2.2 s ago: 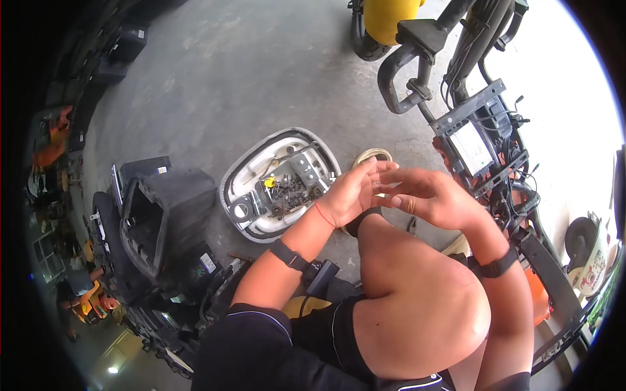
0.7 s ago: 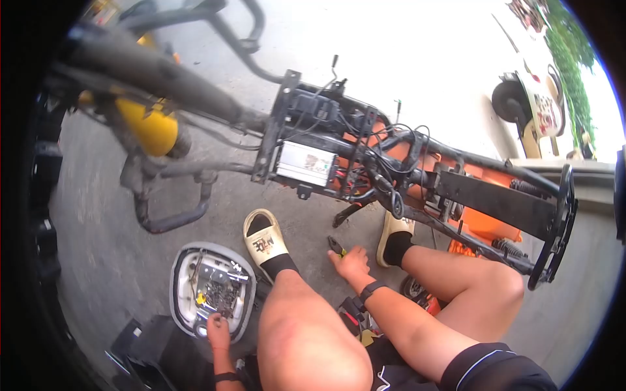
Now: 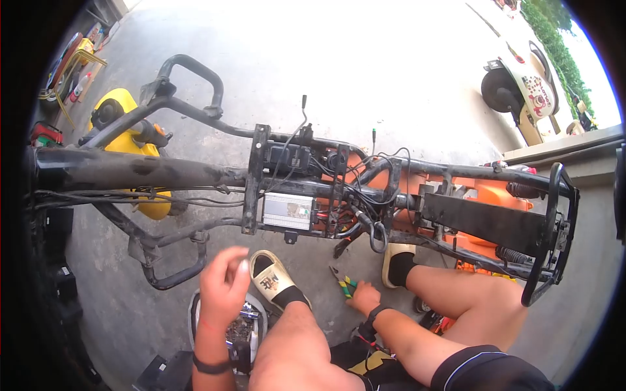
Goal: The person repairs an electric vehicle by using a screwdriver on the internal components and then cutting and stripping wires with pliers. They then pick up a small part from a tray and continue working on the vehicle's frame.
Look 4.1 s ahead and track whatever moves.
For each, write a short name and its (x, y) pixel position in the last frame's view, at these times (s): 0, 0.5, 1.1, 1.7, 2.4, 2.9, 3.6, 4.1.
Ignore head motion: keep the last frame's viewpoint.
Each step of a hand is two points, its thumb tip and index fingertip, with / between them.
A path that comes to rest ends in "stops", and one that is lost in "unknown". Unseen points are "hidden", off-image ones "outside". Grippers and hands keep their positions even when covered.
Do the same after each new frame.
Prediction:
green and yellow pliers: (345, 284) (351, 290) (405, 160) (429, 154) (395, 168) (365, 158) (368, 149) (361, 165)
left hand: (244, 266)/(242, 254) (327, 175)/(320, 161) (329, 158)/(323, 157) (326, 155)/(319, 156) (332, 160)/(327, 159) (326, 157)/(320, 156) (327, 158)/(321, 158) (321, 160)/(319, 156)
right hand: (347, 301)/(362, 287) (378, 315)/(349, 308) (391, 242)/(382, 171) (385, 235)/(405, 149) (387, 202)/(401, 187) (365, 175)/(357, 152) (384, 162)/(367, 137) (374, 179)/(368, 160)

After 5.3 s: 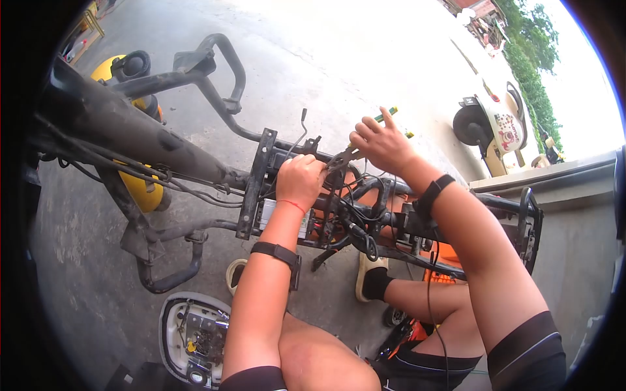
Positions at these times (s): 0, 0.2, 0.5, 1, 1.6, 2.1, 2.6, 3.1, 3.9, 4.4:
green and yellow pliers: (358, 150) (363, 165) (357, 179) (352, 147) (359, 173) (362, 174) (361, 176) (359, 177) (366, 176) (382, 199)
left hand: (326, 171)/(322, 172) (326, 171)/(323, 170) (325, 172)/(322, 170) (324, 172)/(322, 170) (322, 172)/(323, 167) (311, 172)/(319, 159) (314, 170)/(321, 163) (316, 171)/(321, 166) (330, 170)/(325, 169) (324, 165)/(320, 158)
right hand: (362, 145)/(357, 137) (370, 164)/(365, 151) (365, 183)/(366, 176) (353, 141)/(348, 136) (368, 176)/(365, 164) (372, 183)/(367, 169) (372, 186)/(368, 173) (367, 186)/(371, 177) (373, 187)/(379, 177) (386, 219)/(384, 207)

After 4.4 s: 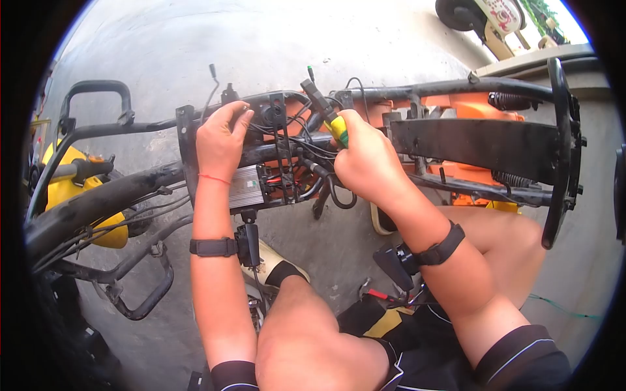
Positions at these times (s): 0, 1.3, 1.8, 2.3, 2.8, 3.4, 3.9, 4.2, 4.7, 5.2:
green and yellow pliers: (335, 122) (302, 116) (267, 135) (250, 163) (261, 164) (272, 128) (301, 119) (291, 125) (296, 121) (303, 100)
right hand: (348, 148)/(342, 131) (323, 152)/(302, 114) (281, 166)/(279, 105) (250, 181)/(252, 151) (282, 163)/(237, 160) (293, 182)/(280, 129) (334, 144)/(316, 99) (322, 153)/(307, 107) (322, 132)/(322, 117) (331, 101)/(317, 81)

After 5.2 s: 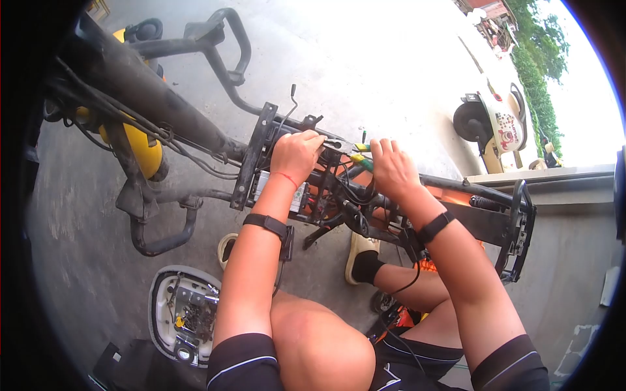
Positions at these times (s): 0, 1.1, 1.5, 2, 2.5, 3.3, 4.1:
green and yellow pliers: (362, 154) (364, 159) (360, 158) (355, 121) (360, 151) (359, 149) (361, 140)
left hand: (323, 147)/(323, 141) (323, 148)/(322, 145) (320, 148)/(320, 144) (321, 147)/(320, 145) (319, 148)/(319, 143) (323, 148)/(321, 134) (322, 152)/(322, 127)
right hand: (380, 164)/(377, 147) (381, 181)/(380, 152) (378, 168)/(376, 147) (368, 116)/(351, 104) (381, 159)/(368, 133) (376, 154)/(369, 136) (373, 144)/(366, 125)

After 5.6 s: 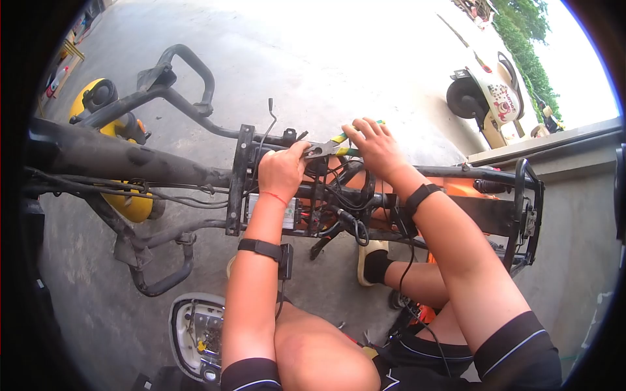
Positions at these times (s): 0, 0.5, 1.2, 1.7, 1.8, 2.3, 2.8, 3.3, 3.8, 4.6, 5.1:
green and yellow pliers: (344, 145) (408, 220) (431, 303) (451, 311) (460, 306) (449, 281) (440, 273) (434, 277) (442, 254) (427, 251) (418, 265)
left hand: (305, 158)/(305, 146) (308, 150)/(304, 146) (311, 158)/(306, 156) (305, 165)/(302, 159) (308, 164)/(303, 158) (315, 156)/(299, 154) (305, 167)/(301, 159) (316, 158)/(306, 156) (311, 157)/(303, 158) (314, 155)/(301, 154) (308, 163)/(303, 162)
right hand: (361, 145)/(347, 127) (416, 254)/(400, 220) (445, 314)/(430, 286) (464, 318)/(454, 290) (466, 314)/(465, 283) (452, 303)/(451, 274) (451, 298)/(441, 268) (447, 301)/(435, 272) (453, 294)/(439, 272) (442, 294)/(426, 279) (434, 300)/(422, 290)

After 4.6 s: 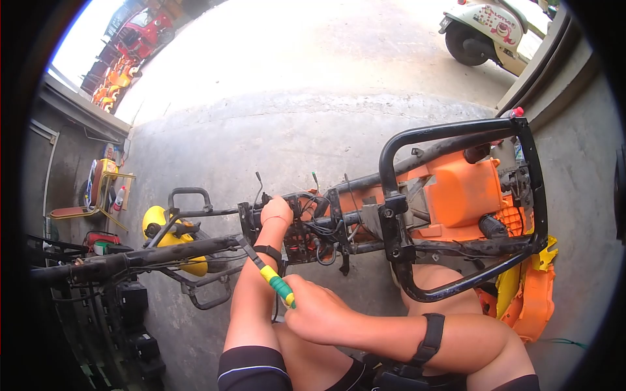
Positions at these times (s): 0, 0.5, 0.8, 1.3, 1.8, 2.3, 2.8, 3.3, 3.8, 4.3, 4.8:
green and yellow pliers: (271, 276) (266, 284) (267, 283) (269, 281) (270, 290) (270, 286) stops

